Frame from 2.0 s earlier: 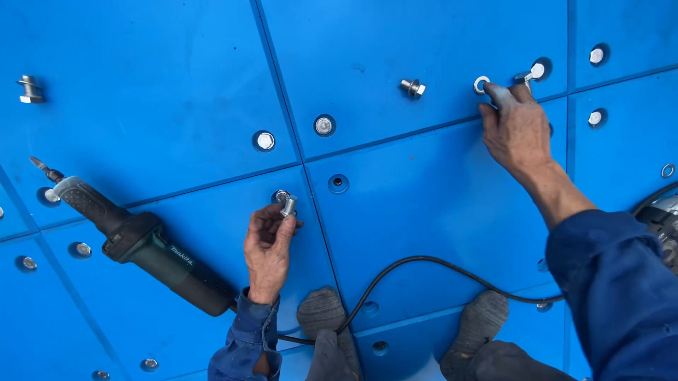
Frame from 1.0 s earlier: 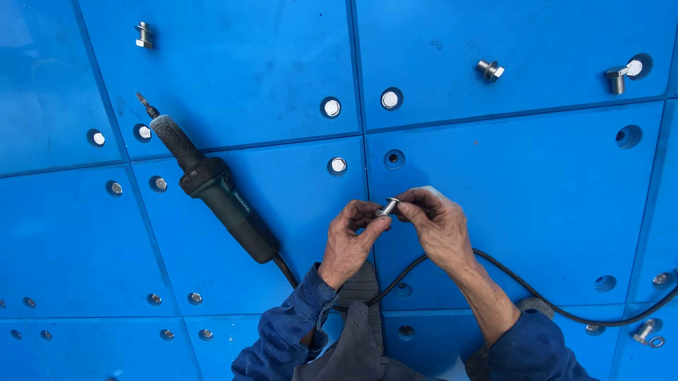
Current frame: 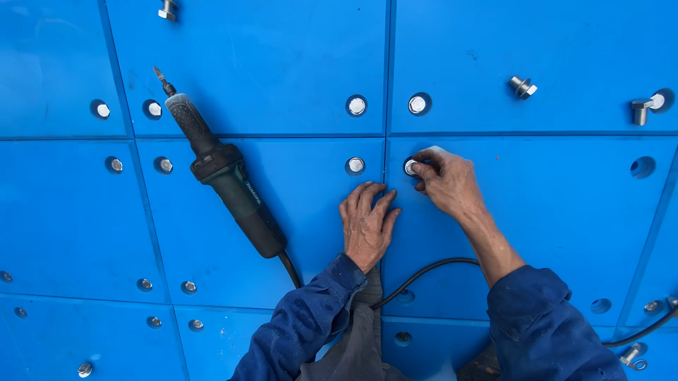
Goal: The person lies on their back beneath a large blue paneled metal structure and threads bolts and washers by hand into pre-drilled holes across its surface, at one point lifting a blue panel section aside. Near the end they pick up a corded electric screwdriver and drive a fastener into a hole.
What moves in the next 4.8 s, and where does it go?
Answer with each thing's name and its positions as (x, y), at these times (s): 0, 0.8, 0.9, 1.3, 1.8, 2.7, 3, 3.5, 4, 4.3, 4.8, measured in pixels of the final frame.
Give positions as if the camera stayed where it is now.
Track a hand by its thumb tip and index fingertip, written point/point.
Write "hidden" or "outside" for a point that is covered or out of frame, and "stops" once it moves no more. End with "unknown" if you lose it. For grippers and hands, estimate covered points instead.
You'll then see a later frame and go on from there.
left hand: (398, 211)/(394, 191) (399, 215)/(398, 194) (399, 216)/(398, 194) (398, 217)/(398, 195) (397, 216)/(397, 195) (398, 215)/(397, 193) (406, 203)/(403, 176) (396, 196)/(389, 174) stops
right hand: (415, 164)/(414, 157) (418, 173)/(413, 162) (413, 176)/(411, 164) (426, 178)/(411, 164) (410, 177)/(418, 162) (415, 174)/(413, 162) (421, 172)/(414, 162) (410, 169)/(420, 159) (415, 172)/(417, 161) (413, 171)/(416, 159) (409, 169)/(423, 161)

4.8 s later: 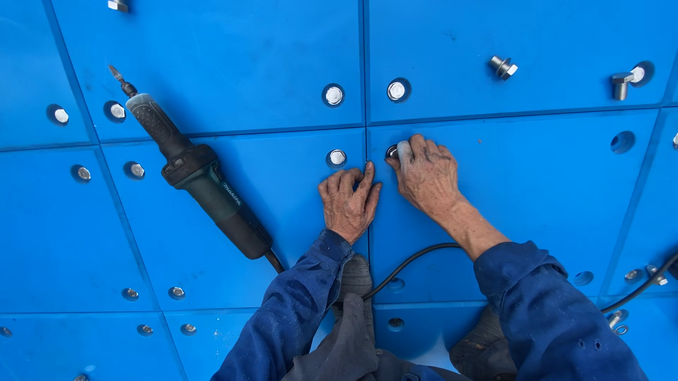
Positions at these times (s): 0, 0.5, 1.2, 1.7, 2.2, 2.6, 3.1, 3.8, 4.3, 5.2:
steel hex bolt with washer: (503, 68) (503, 68) (552, 158) (655, 161) (630, 142) (626, 144) (617, 154) (618, 149) stops
left hand: (380, 187)/(373, 164) (379, 188)/(374, 168) (408, 167)/(404, 140) (537, 118)/(558, 57) (540, 119)/(554, 58) (554, 117)/(563, 58) (555, 122)/(565, 65) (559, 119)/(569, 61) stops
right hand: (392, 159)/(405, 151) (458, 115)/(475, 97) (566, 165)/(556, 152) (652, 169)/(661, 159) (628, 155)/(636, 141) (624, 156)/(636, 147) (623, 159)/(631, 147) (615, 155)/(635, 149) (617, 155)/(628, 147) (619, 153)/(633, 151)

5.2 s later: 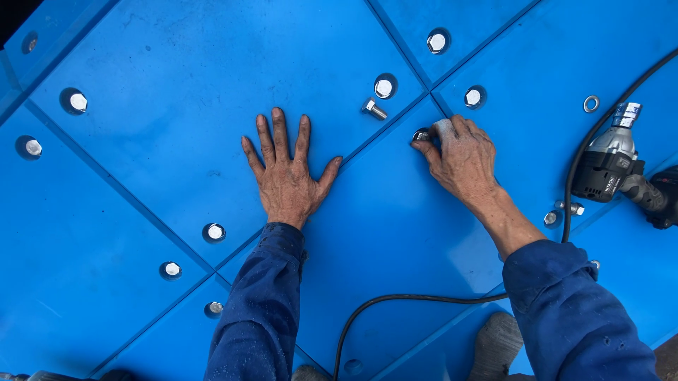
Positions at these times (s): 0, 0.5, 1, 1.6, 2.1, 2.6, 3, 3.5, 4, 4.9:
left hand: (341, 158)/(306, 116) (345, 159)/(310, 116) (345, 196)/(309, 162) outside (336, 375)/(285, 380) (336, 380)/(298, 377) outside outside/(364, 377) outside/(366, 375) (375, 378)/(357, 364)
right hand: (418, 145)/(430, 134) (425, 143)/(434, 132) (566, 205)/(562, 183) (515, 282)/(505, 258) (509, 286)/(501, 260) (495, 287)/(497, 257) (490, 279)/(500, 253) (486, 281)/(498, 257) (486, 288)/(497, 260) (491, 299)/(500, 267)

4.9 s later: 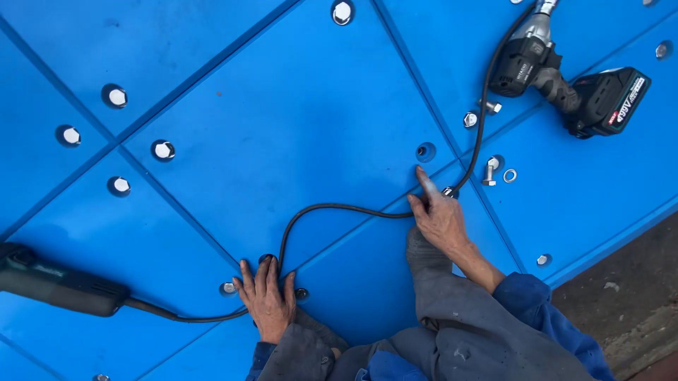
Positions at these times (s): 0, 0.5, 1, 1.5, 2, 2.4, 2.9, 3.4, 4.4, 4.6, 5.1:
steel hex bolt: (489, 175) (489, 175) (489, 175) (489, 175) (489, 175) (497, 183) (520, 181) (526, 194) (509, 187) (464, 206) (441, 190)
steel flat washer: (510, 176) (510, 176) (510, 176) (510, 176) (510, 176) (512, 173) (515, 169) (522, 171) (495, 182) (447, 205) (425, 194)
left hand: (294, 275)/(276, 260) (299, 266)/(268, 257) (298, 268)/(267, 259) (295, 272)/(264, 263) (301, 264)/(270, 252) (285, 279)/(262, 266) (252, 293)/(239, 285) (297, 294)/(285, 287) (400, 220)/(394, 209) (447, 206)/(443, 195) (432, 192)/(432, 188)
right hand: (413, 198)/(425, 167) (427, 187)/(434, 158) (423, 187)/(425, 159) (426, 186)/(425, 160) (430, 186)/(430, 158) (483, 178)/(497, 162) (531, 172)/(523, 165) (537, 187)/(526, 190) (500, 184)/(505, 182) (462, 202)/(463, 201) (452, 192)/(450, 179)

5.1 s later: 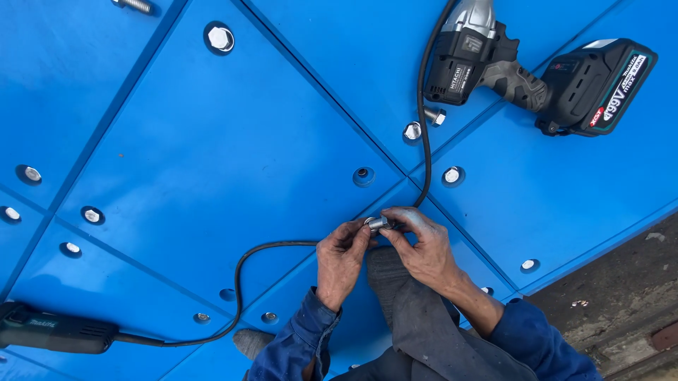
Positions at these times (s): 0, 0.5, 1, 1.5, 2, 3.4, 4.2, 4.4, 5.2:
steel hex bolt: (379, 223) (371, 203) (364, 182) (356, 177) (368, 179) (339, 191) (339, 187) (342, 184) (350, 182)
steel flat washer: (370, 222) (368, 202) hidden hidden hidden hidden hidden hidden hidden
left hand: (366, 231)/(370, 221) (367, 211)/(366, 196) (339, 213)/(341, 197) (309, 233)/(312, 218) outside (232, 326)/(210, 316) (235, 317)/(212, 311) (237, 317)/(215, 310) (234, 322)/(212, 315)
right hand: (385, 233)/(384, 215) (376, 218)/(374, 200) (365, 193)/(366, 175) (361, 189)/(356, 174) (374, 187)/(374, 184) (339, 200)/(335, 188) (338, 194)/(338, 181) (341, 192)/(342, 179) (355, 192)/(355, 185)

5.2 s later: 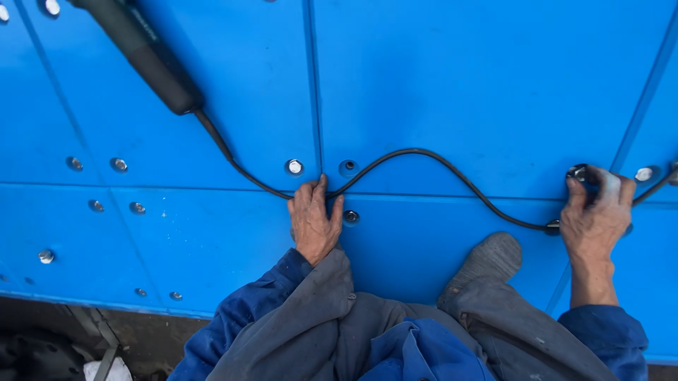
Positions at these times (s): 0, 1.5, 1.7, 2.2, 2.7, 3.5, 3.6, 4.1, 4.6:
left hand: (341, 198)/(323, 175) (366, 188)/(350, 166) (370, 184)/(347, 163) stops
right hand: (576, 184)/(592, 179) (570, 174)/(596, 180) (570, 173)/(594, 179) (568, 179)/(586, 167) (564, 169)/(585, 176) (577, 173)/(595, 167) stops

